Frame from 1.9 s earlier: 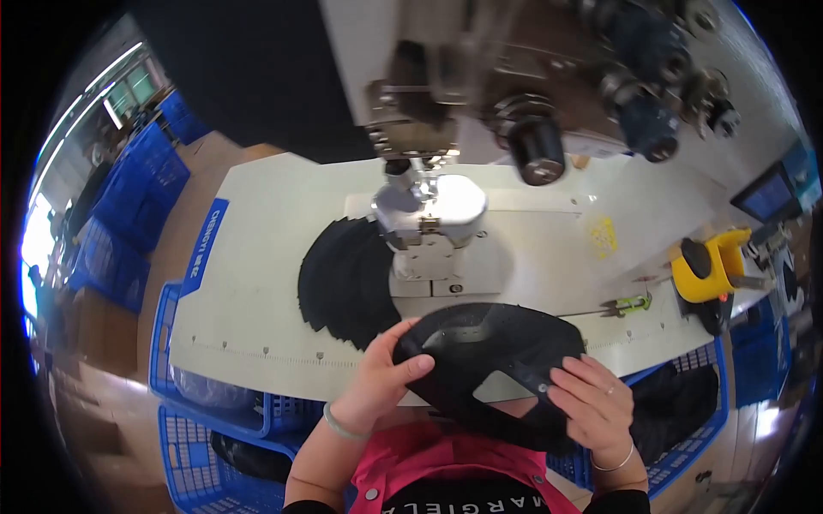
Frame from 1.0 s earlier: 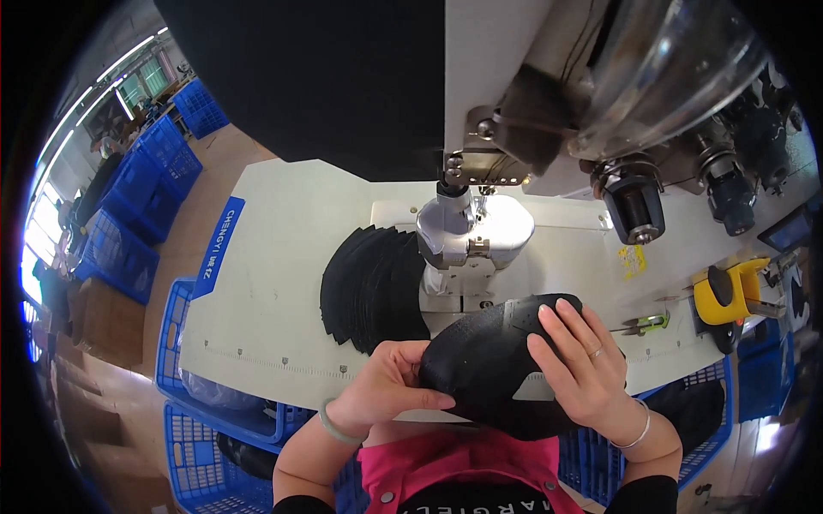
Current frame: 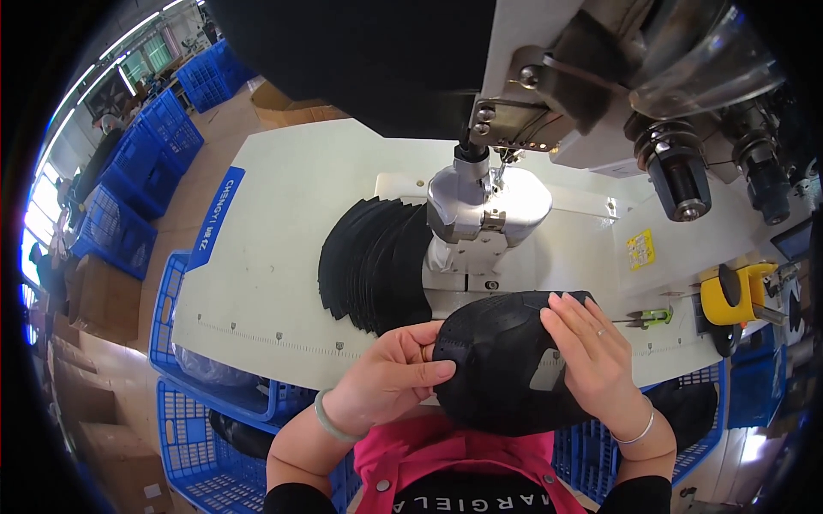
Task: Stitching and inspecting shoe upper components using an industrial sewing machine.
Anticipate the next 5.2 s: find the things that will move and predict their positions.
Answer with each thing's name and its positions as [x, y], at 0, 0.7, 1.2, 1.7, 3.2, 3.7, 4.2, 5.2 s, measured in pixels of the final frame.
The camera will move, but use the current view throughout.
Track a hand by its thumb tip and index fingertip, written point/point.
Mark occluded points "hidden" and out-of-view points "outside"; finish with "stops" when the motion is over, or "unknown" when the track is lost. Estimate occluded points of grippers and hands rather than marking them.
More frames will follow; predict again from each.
black mesh shoe upper: [508, 360] [498, 364] [500, 282] [496, 265] [498, 279] [499, 281] [493, 273] [491, 270]
curved black toe cap strip: [408, 266] [408, 266] [403, 266] [395, 265] [424, 264] [431, 258] [414, 286] [405, 286]
right hand: [562, 337]/[550, 313] [557, 340]/[537, 313] [553, 291]/[541, 273] [545, 284]/[529, 263] [548, 276]/[516, 253] [557, 280]/[515, 251] [530, 283]/[511, 252] [537, 278]/[513, 241]

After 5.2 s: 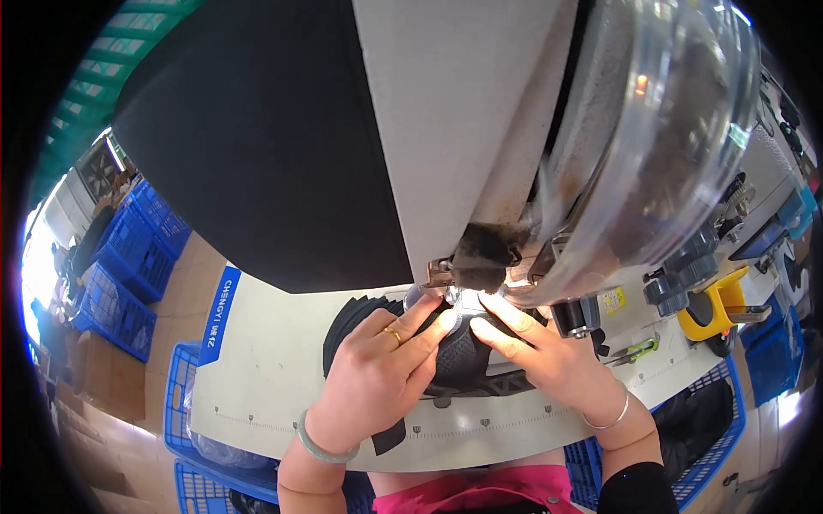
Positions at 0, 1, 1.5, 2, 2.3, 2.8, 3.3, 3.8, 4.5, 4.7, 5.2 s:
black mesh shoe upper: [468, 356] [469, 353] [468, 350] [469, 348] [468, 355] [468, 354] [472, 352] [467, 347] [483, 349] [484, 350] [490, 344]
curved black toe cap strip: [399, 379] [398, 381] [399, 382] [397, 407] [395, 406] [399, 406] [416, 387] [380, 309] [426, 392] [435, 394] [427, 342]
left hand: [425, 350]/[446, 320] [427, 350]/[445, 325] [429, 351]/[449, 325] [421, 333]/[436, 309] [421, 349]/[440, 321] [425, 353]/[440, 320] [416, 367]/[446, 321] [407, 342]/[431, 310] [398, 363]/[438, 332] [403, 362]/[439, 331] [405, 350]/[434, 317]
right hand: [511, 353]/[484, 328] [508, 354]/[483, 326] [511, 348]/[484, 324] [474, 380]/[470, 329] [476, 387]/[473, 329] [474, 383]/[471, 331] [486, 375]/[477, 326] [486, 374]/[486, 343] [490, 367]/[499, 340] [500, 362]/[496, 327] [518, 345]/[486, 300]

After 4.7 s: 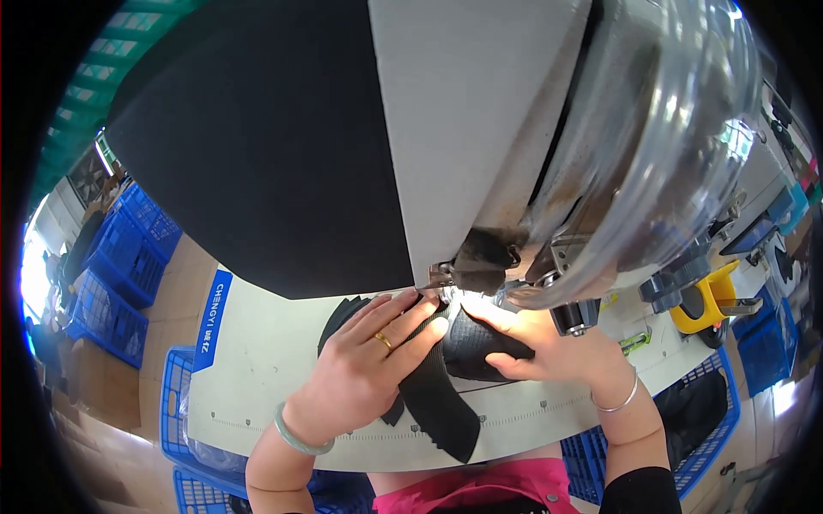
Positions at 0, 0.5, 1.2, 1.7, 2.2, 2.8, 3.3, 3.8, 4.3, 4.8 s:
black mesh shoe upper: [480, 347] [485, 341] [492, 332] [500, 341] [489, 354] [503, 347] [502, 334] [508, 337] [503, 331] [494, 323]
curved black toe cap strip: [433, 392] [424, 341] [475, 384] [480, 381] [483, 378] [486, 375] [493, 367] [487, 365] [483, 365] [487, 358]
left hand: [400, 361]/[436, 330] [402, 350]/[430, 316] [430, 356]/[444, 325] [425, 362]/[447, 326] unknown
right hand: [495, 359]/[490, 325] [513, 342]/[480, 298] [510, 330]/[500, 301] [497, 351]/[470, 334] [488, 358]/[471, 338] [499, 359]/[476, 339] [490, 369]/[483, 338] [489, 356]/[475, 333] [487, 349]/[477, 329] [486, 348]/[473, 327]

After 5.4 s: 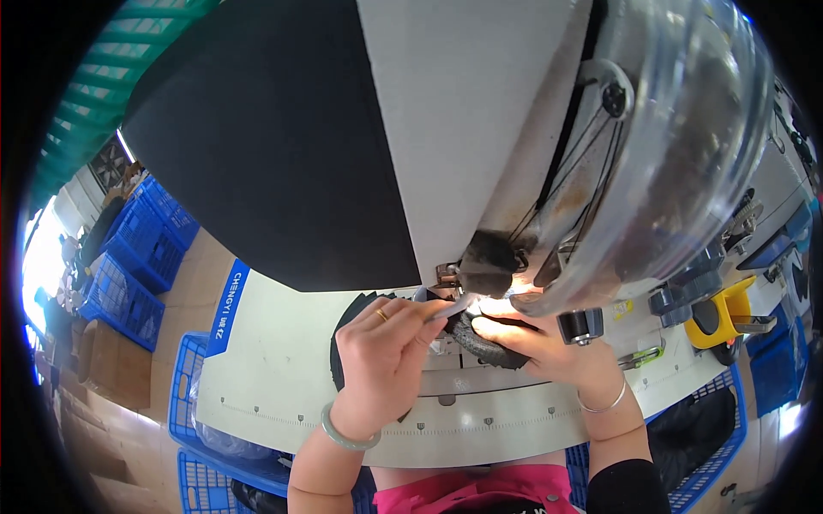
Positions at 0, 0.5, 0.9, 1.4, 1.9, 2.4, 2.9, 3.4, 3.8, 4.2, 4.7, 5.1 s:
black mesh shoe upper: [491, 344] [508, 327] [511, 329] [487, 353] [510, 337] [518, 330] [493, 356] [504, 327] [506, 324] [484, 352] [511, 344] [513, 343]
curved black toe cap strip: [451, 308] [489, 359] [491, 360] [474, 310] [493, 353] [487, 354] [480, 325] [486, 353] [491, 350] [471, 312] [484, 355] [488, 349]
left hand: [435, 327]/[440, 313] [438, 355]/[457, 328] [439, 357]/[458, 327] [444, 324]/[445, 308] [445, 355]/[457, 331] [441, 357]/[455, 329] [450, 343]/[456, 320] [446, 360]/[458, 333] [446, 358]/[460, 327] [448, 326]/[447, 310] [443, 362]/[457, 334] [444, 359]/[461, 330]
right hand: [508, 341]/[481, 331] [492, 356]/[485, 328] [489, 354]/[483, 336] [494, 360]/[468, 332] [509, 367]/[482, 346] [503, 357]/[478, 332] [481, 362]/[470, 338] [510, 373]/[490, 347] [508, 368]/[486, 342] [482, 362]/[460, 329] [504, 377]/[496, 360] [511, 363]/[490, 343]

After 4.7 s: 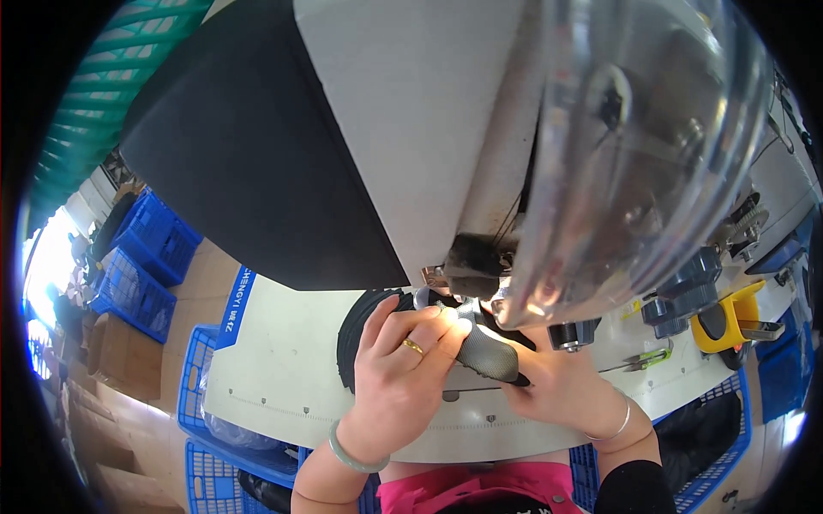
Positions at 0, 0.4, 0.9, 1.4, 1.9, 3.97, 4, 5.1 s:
black mesh shoe upper: [514, 342] [517, 341] [503, 352] [505, 357] [511, 340] [515, 342] [514, 341] [508, 340]
curved black toe cap strip: [486, 352] [490, 347] [479, 338] [480, 342] [481, 349] [480, 340] stops
left hand: [445, 358]/[459, 331] [447, 355]/[463, 327] [442, 338]/[452, 316] [443, 348]/[456, 323] [443, 353]/[460, 329] [439, 343]/[459, 319] stops
right hand: [507, 375]/[499, 357] [514, 361]/[493, 340] [491, 361]/[479, 336] [485, 366]/[477, 338] [494, 377]/[489, 356] [499, 360]/[494, 341] [499, 362]/[493, 343] [483, 366]/[485, 349]

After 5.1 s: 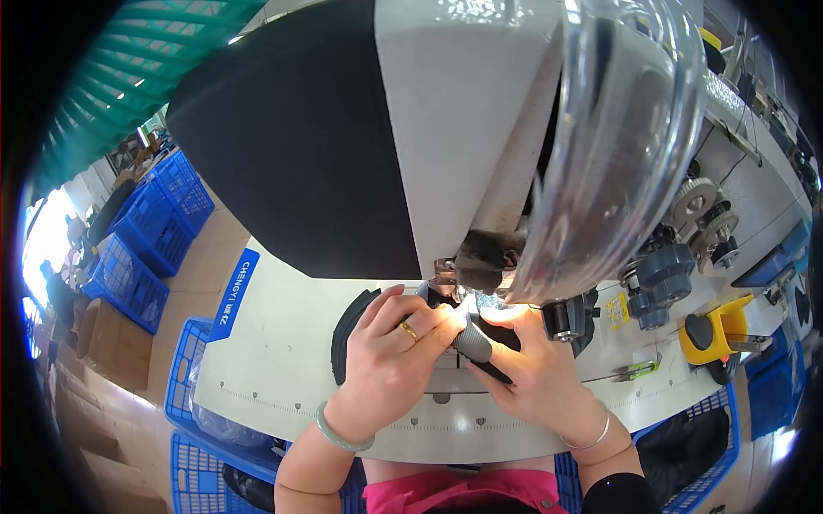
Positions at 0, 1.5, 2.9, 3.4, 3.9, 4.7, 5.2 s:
black mesh shoe upper: [502, 344] [502, 354] [493, 355] [492, 363] [487, 362] [479, 361] [475, 359]
curved black toe cap strip: [472, 339] [468, 338] [460, 323] [461, 326] [460, 326] [459, 315] [459, 313]
left hand: [434, 346]/[453, 324] [436, 339]/[455, 321] [430, 337]/[447, 316] [430, 345]/[450, 323] [430, 345]/[453, 321] [428, 333]/[447, 318] [432, 328]/[445, 318]
right hand: [476, 369]/[479, 352] [484, 361]/[477, 343] [503, 348]/[515, 341] [506, 351]/[500, 306] [501, 349]/[498, 299] [481, 349]/[497, 344] [481, 348]/[496, 338]

